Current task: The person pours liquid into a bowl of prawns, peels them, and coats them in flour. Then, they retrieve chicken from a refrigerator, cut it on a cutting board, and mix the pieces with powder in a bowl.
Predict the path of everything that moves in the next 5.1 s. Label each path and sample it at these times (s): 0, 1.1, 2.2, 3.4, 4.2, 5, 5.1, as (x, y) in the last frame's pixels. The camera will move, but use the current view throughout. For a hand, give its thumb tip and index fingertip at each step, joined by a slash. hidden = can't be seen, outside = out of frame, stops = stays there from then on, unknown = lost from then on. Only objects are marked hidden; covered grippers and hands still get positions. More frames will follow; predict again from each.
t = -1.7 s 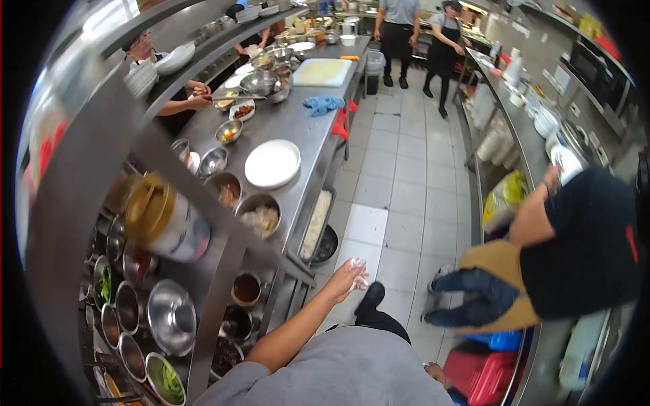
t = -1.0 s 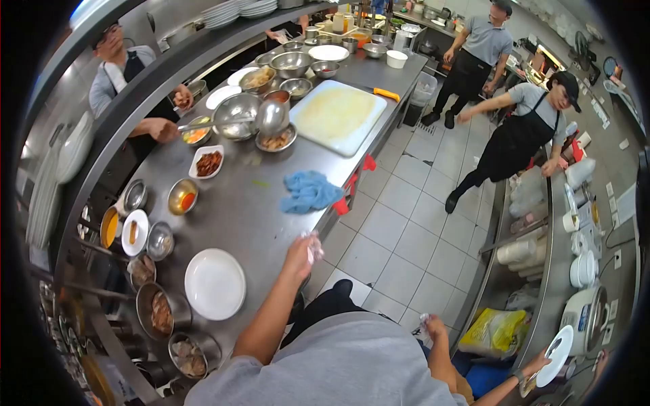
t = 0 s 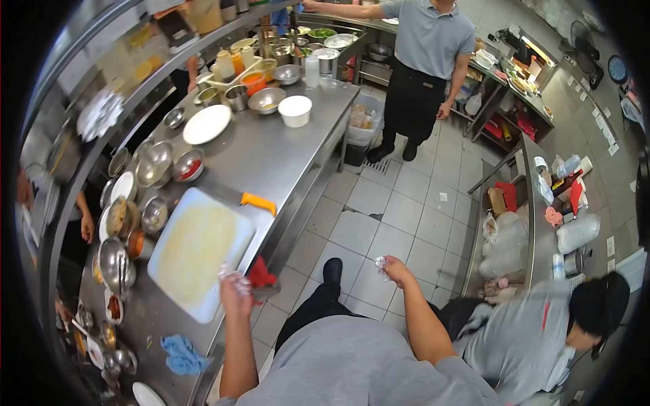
left hand: (230, 275)/(225, 264) (474, 114)/(474, 113) (415, 45)/(411, 44) (321, 6)/(322, 8) (327, 21)/(326, 22) outside outside
right hand: (383, 269)/(379, 264) (493, 150)/(491, 148) (449, 89)/(449, 91) (329, 12)/(329, 13) outside stops

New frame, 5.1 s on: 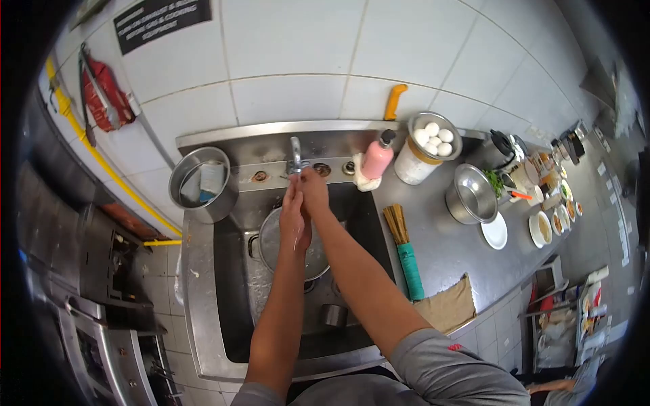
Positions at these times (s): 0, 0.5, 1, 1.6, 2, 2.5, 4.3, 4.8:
left hand: (294, 189)/(299, 180) (302, 163)/(305, 164) (514, 280)/(498, 274) (541, 328)/(537, 331) (563, 338)/(563, 340) (570, 348)/(568, 349) unknown
right hand: (293, 180)/(294, 179) (419, 332)/(410, 321) (511, 349)/(513, 348) (539, 320)/(541, 317) (555, 335)/(552, 337) (523, 374)/(521, 373) outside unknown

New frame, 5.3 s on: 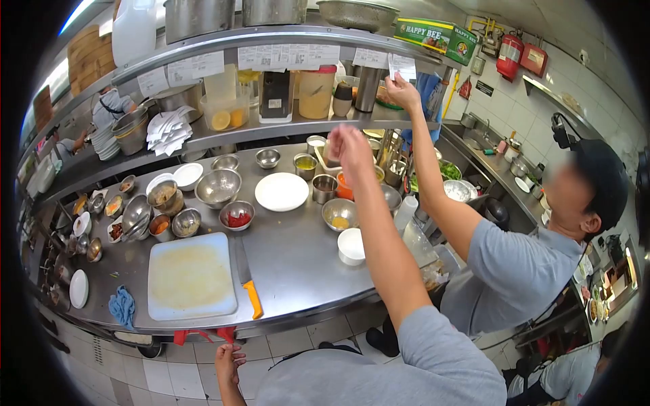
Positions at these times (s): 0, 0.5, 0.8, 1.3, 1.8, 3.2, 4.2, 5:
left hand: (229, 345)/(231, 347) (236, 345)/(238, 346) (224, 335)/(226, 336) (216, 345)/(220, 346) outside outside unknown
right hand: (340, 129)/(333, 133) (368, 62)/(365, 64) (379, 61)/(369, 67) (328, 93)/(319, 99) (212, 342)/(215, 344) unknown

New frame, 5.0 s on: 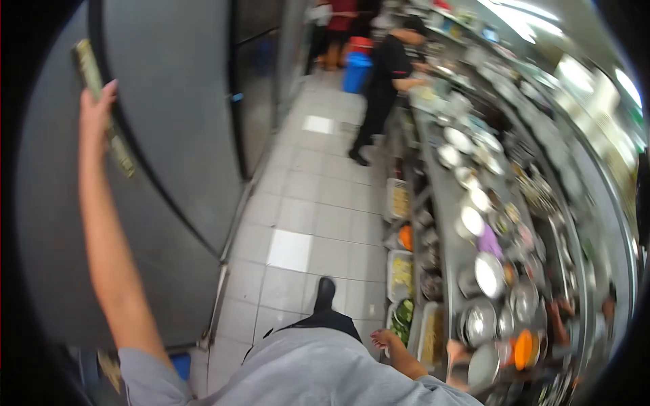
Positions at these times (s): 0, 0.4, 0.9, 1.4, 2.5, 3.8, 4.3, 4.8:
steel pot of bagged chicken: hidden hidden (118, 225) (115, 229) (187, 234) outside outside hidden
small plastic bag of raw chicken: hidden hidden hidden hidden (178, 231) outside outside hidden
grey refrigerator door: (107, 188) (72, 223) hidden hidden (121, 399) (106, 218) (106, 218) hidden
left hand: (112, 82)/(106, 85) (120, 123)/(102, 127) unknown
right hand: (370, 335)/(371, 336) (334, 225)/(335, 227) (240, 223)/(239, 223) (131, 234)/(121, 221) (208, 229)/(204, 219) (251, 391)/(237, 391) outside unknown

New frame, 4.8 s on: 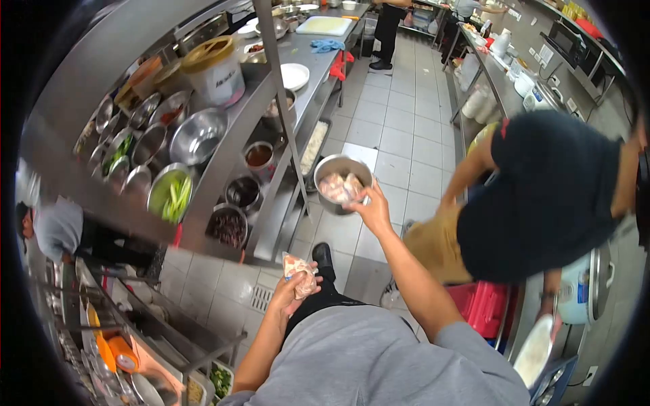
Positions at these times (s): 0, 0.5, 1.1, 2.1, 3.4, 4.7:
steel pot of bagged chicken: (342, 184) (312, 90) (275, 87) (275, 87) (275, 87) hidden
small plastic bag of raw chicken: (300, 275) (305, 167) (333, 114) (356, 39) (338, 21) (338, 21)
left hand: (302, 273)/(307, 264) (302, 150)/(309, 150) (324, 98)/(332, 101) (353, 32)/(353, 36) (338, 16)/(337, 19) (349, 10)/(348, 11)
right hand: (348, 207)/(362, 202) (312, 95)/(322, 90) (303, 79)/(294, 76) (356, 30)/(354, 33) (353, 14)/(347, 10) (352, 8)/(347, 7)

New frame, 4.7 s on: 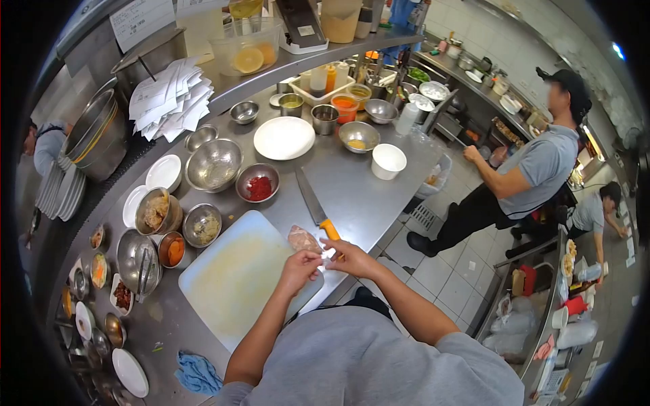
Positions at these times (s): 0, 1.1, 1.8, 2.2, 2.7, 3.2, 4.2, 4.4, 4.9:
white round tub: (388, 161) (388, 161) (388, 161) (389, 158) (341, 171) stops
small steel bowl: (244, 112) (244, 112) (267, 108) (368, 197) (380, 202) stops
small plastic bag of raw chicken: (304, 241) (304, 241) (304, 241) (304, 241) (310, 243) (295, 237) (378, 203) (379, 201) (431, 187)
left hand: (320, 261)/(317, 260) (254, 125)/(245, 119) (273, 120)/(269, 121) (377, 212)/(366, 207) (329, 226)/(321, 220) (316, 222)/(296, 219) (377, 179)/(381, 188) (378, 179)/(381, 187) (384, 209)/(372, 201)
right hand: (328, 266)/(322, 245) (429, 234)/(427, 231) (422, 189)/(424, 182) (406, 168)/(408, 163) (380, 170)/(375, 165) (423, 190)/(418, 186) (381, 176)/(376, 187) (382, 171)/(380, 182) (439, 171)/(436, 171)

